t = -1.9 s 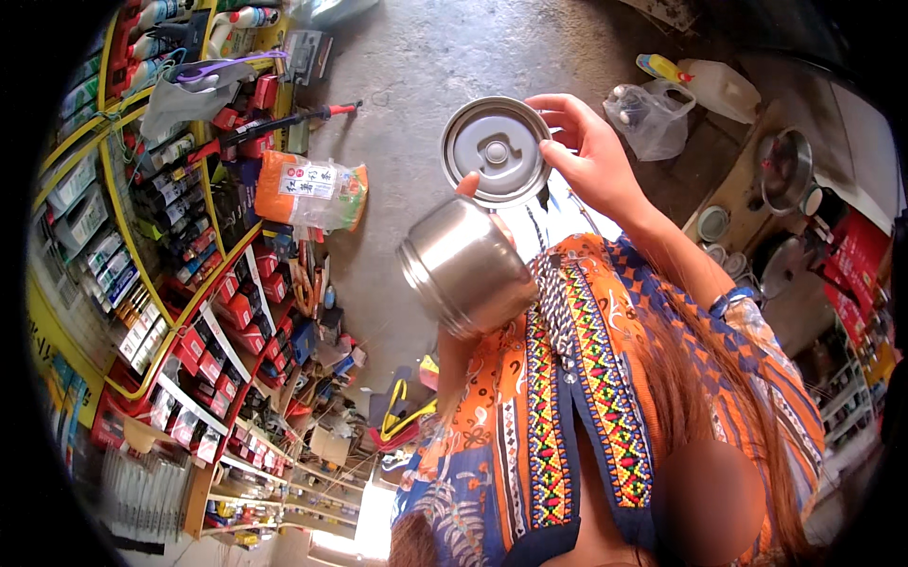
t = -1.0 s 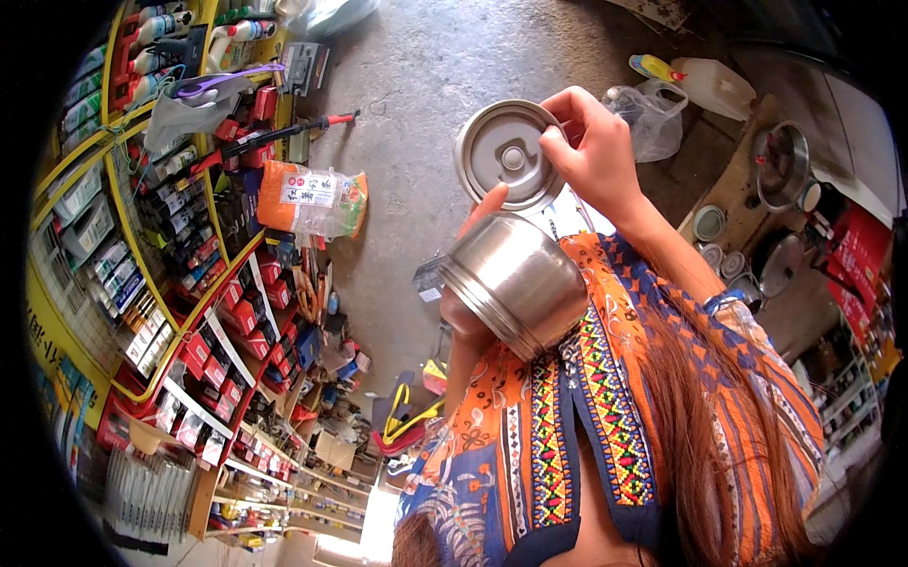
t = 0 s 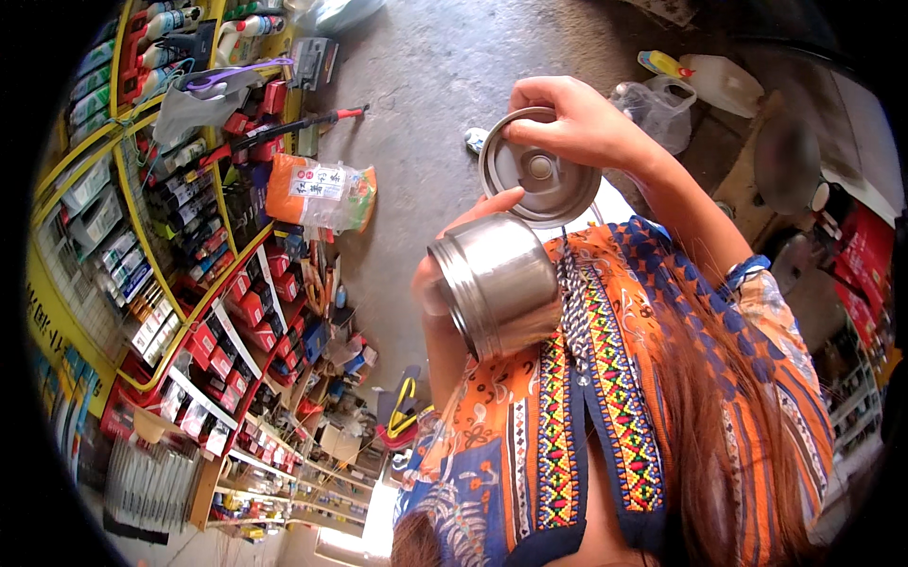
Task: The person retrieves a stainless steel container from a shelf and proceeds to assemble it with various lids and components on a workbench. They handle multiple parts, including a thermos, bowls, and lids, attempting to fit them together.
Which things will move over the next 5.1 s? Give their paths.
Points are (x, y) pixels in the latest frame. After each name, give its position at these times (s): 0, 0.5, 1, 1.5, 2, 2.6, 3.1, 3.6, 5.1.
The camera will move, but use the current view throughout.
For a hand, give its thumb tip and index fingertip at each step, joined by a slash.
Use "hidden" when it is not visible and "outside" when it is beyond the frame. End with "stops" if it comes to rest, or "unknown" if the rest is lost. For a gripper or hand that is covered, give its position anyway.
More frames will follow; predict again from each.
small stainless steel container: (495, 285) (523, 280) (529, 287) (534, 298) (532, 312) (538, 308) (517, 308) (462, 306) (503, 151)
round gray container lid: (539, 167) (521, 149) (521, 163) (535, 179) (542, 198) (540, 211) (528, 195) (527, 176) (547, 17)
left hand: (426, 252)/(504, 197) (460, 265)/(512, 192) (473, 271)/(518, 202) (483, 283)/(534, 218) (497, 298)/(539, 232) (509, 291)/(533, 227) (463, 298)/(522, 225) (426, 283)/(481, 211) (414, 185)/(442, 130)
right hand: (512, 131)/(517, 122) (541, 110)/(537, 116) (535, 122)/(522, 115) (528, 133)/(525, 131) (517, 159)/(517, 154) (501, 192)/(511, 159) (526, 119)/(519, 84) (497, 169)/(489, 130) (599, 23)/(548, 12)

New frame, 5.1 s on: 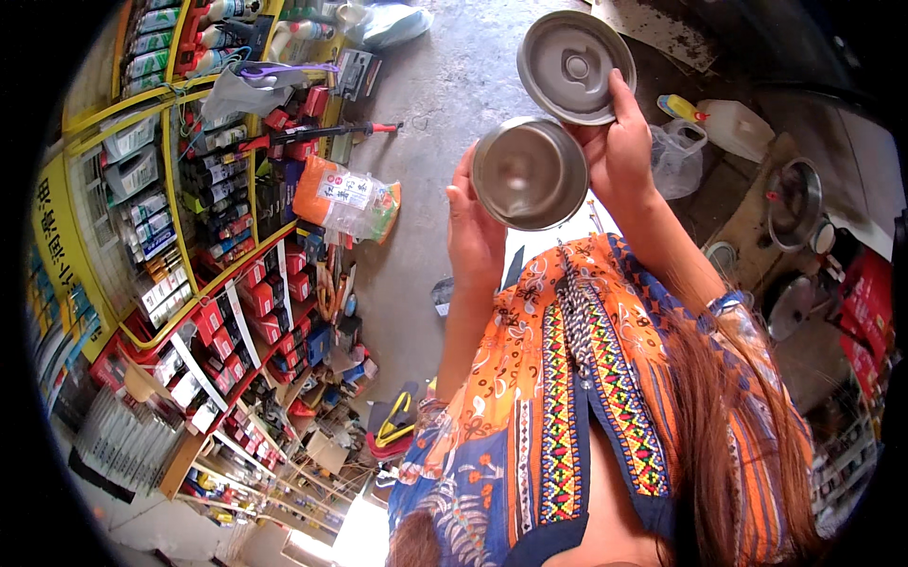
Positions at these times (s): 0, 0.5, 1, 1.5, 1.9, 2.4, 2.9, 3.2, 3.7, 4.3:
small stainless steel container: (529, 173) (527, 193) (524, 194) (575, 205) (591, 185) (608, 187) (660, 197) (706, 227) (741, 234) (792, 285)
round gray container lid: (576, 68) (608, 66) (583, 201) (650, 220) (669, 212) (674, 224) (702, 247) (717, 241) (735, 280) (780, 313)
left hand: (456, 188)/(481, 150) (438, 206)/(498, 158) (481, 176)/(544, 144) (561, 190)/(616, 151) (589, 150)/(648, 122) (603, 252)/(589, 78) (665, 242)/(662, 115) (697, 290)/(716, 133) (755, 193)/(742, 212) (804, 284)/(796, 275)
right hand: (616, 76)/(578, 64) (643, 83)/(640, 79) (586, 270)/(578, 187) (623, 280)/(661, 171) (638, 255)/(674, 174) (637, 283)/(727, 151) (650, 288)/(753, 210) (719, 286)/(723, 189) (732, 268)/(756, 260) (795, 329)/(777, 290)

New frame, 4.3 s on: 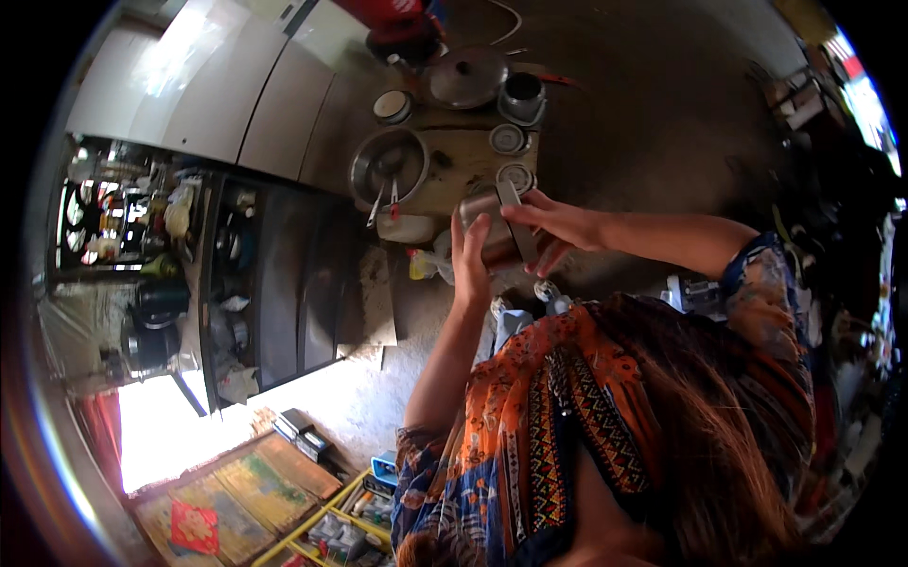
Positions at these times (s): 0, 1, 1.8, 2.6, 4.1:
small stainless steel container: (487, 228) (463, 200) (468, 214) (445, 198) (422, 246)
round gray container lid: (519, 224) (505, 204) (501, 209) (504, 203) (466, 243)
left hand: (472, 222)/(480, 203) (466, 220)/(447, 145) (436, 174)/(478, 159) (392, 210)/(446, 142) (452, 323)/(396, 166)
right hand: (510, 222)/(508, 220) (501, 271)/(493, 126) (520, 258)/(460, 165) (515, 251)/(456, 154) (492, 305)/(471, 148)

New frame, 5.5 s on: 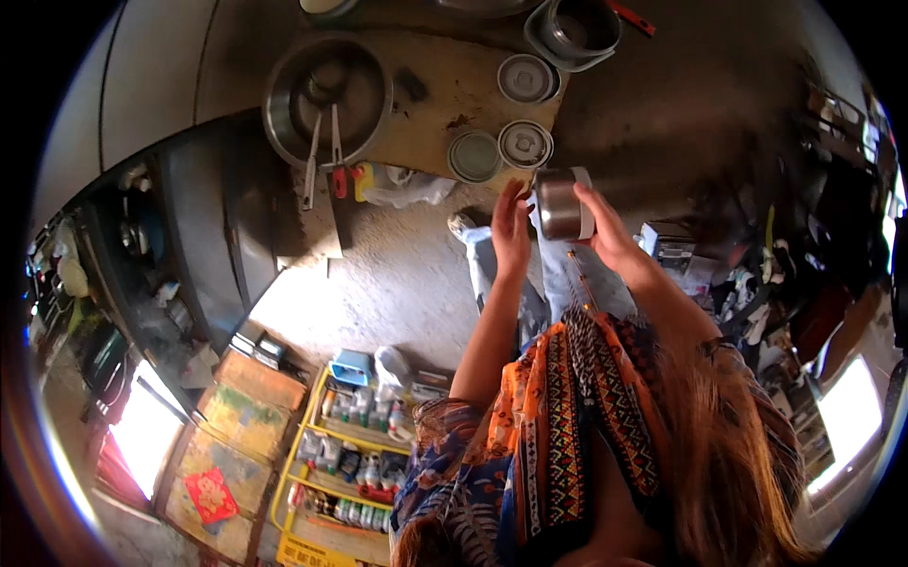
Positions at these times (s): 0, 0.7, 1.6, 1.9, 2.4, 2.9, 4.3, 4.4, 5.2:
small stainless steel container: (559, 204) (606, 157) (634, 37) (626, 35) (628, 95) (597, 133) (664, 74) (660, 62) hidden
round gray container lid: (585, 203) (626, 156) (654, 38) (644, 33) hidden hidden (695, 76) (690, 68) hidden
round gray container lid: (526, 78) (550, 84) (493, 173) (490, 183) (438, 58) (411, 52) (479, 76) (482, 86) (516, 218)
left hand: (517, 202)/(514, 182) (539, 103)/(525, 101) (487, 208)/(481, 198) (487, 220)/(480, 210) (464, 106)/(467, 90) (433, 69)/(412, 71) (481, 110)/(466, 104) (483, 124)/(469, 118) (515, 253)/(503, 233)
right hand: (586, 187)/(572, 189) (621, 148)/(629, 147) (628, 57)/(669, 10) (626, 52)/(661, 5) (671, 79)/(606, 68) (667, 135)/(600, 109) (669, 100)/(710, 62) (658, 88)/(703, 49) (562, 195)/(560, 173)

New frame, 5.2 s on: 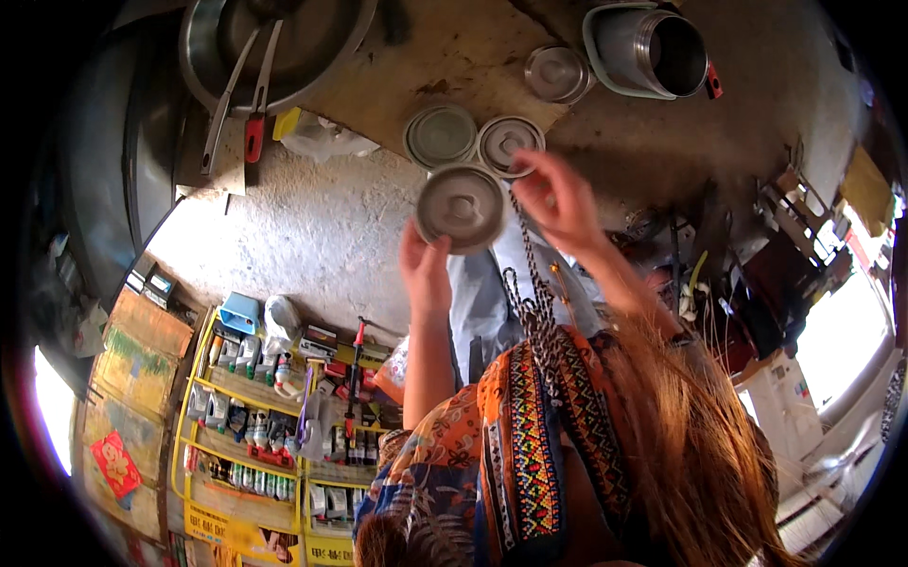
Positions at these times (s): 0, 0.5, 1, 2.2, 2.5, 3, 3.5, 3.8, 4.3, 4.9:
round gray container lid: (461, 208) (468, 248) (427, 286) (445, 287) (443, 270) (436, 270) (432, 270) (430, 271) (423, 272) (420, 275)
small lid valve plug: hidden hidden hidden hidden (482, 207) (429, 266) (429, 271) (425, 271) (420, 271) (418, 277)
left hand: (440, 236)/(428, 206) (417, 248)/(459, 208) (388, 296)/(417, 252) (406, 302)/(430, 253) (404, 288)/(422, 245) (401, 280)/(411, 252) (401, 280)/(409, 254) (399, 280)/(406, 255) (392, 281)/(400, 255) (390, 281)/(399, 256)
right hand: (521, 182)/(525, 152) (500, 238)/(503, 218) (543, 149)/(544, 146) (526, 163)/(517, 159) (487, 216)/(483, 201) (443, 263)/(437, 260) (447, 268)/(438, 266) (441, 270)/(434, 267) (435, 271)/(432, 268) (437, 278)/(430, 274)

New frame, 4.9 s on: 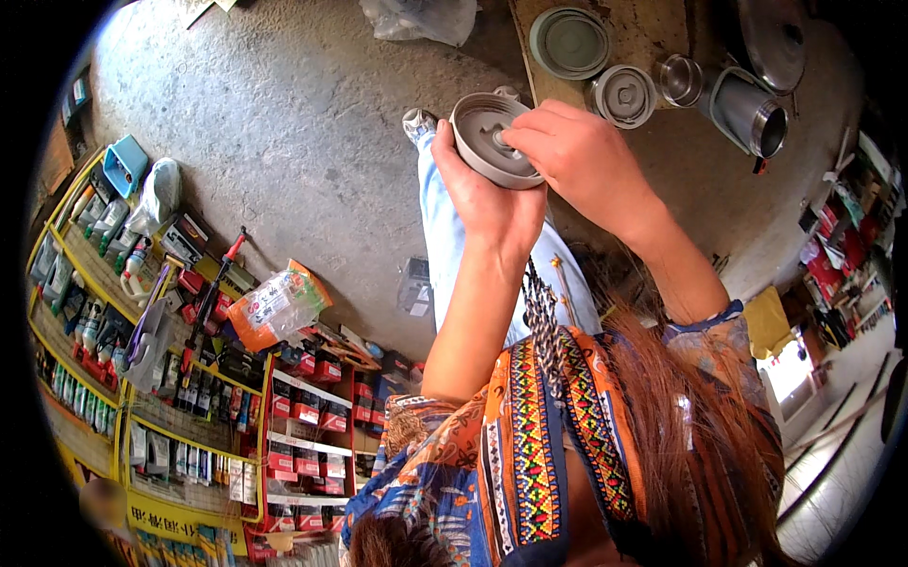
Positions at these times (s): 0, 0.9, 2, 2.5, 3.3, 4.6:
round gray container lid: (498, 140) (516, 155) (517, 158) (514, 162) (546, 236) (621, 282)
small lid valve plug: (502, 139) (516, 155) (516, 158) (513, 163) (540, 218) (621, 282)
left hand: (441, 127)/(490, 100) (428, 141)/(501, 106) (426, 137)/(498, 109) (430, 141)/(499, 116) (487, 351)/(495, 212) (582, 279)/(581, 219)
right hand: (534, 153)/(525, 144) (541, 151)/(568, 74) (521, 158)/(530, 113) (513, 162)/(529, 114) (565, 240)/(602, 211) (643, 295)/(669, 242)

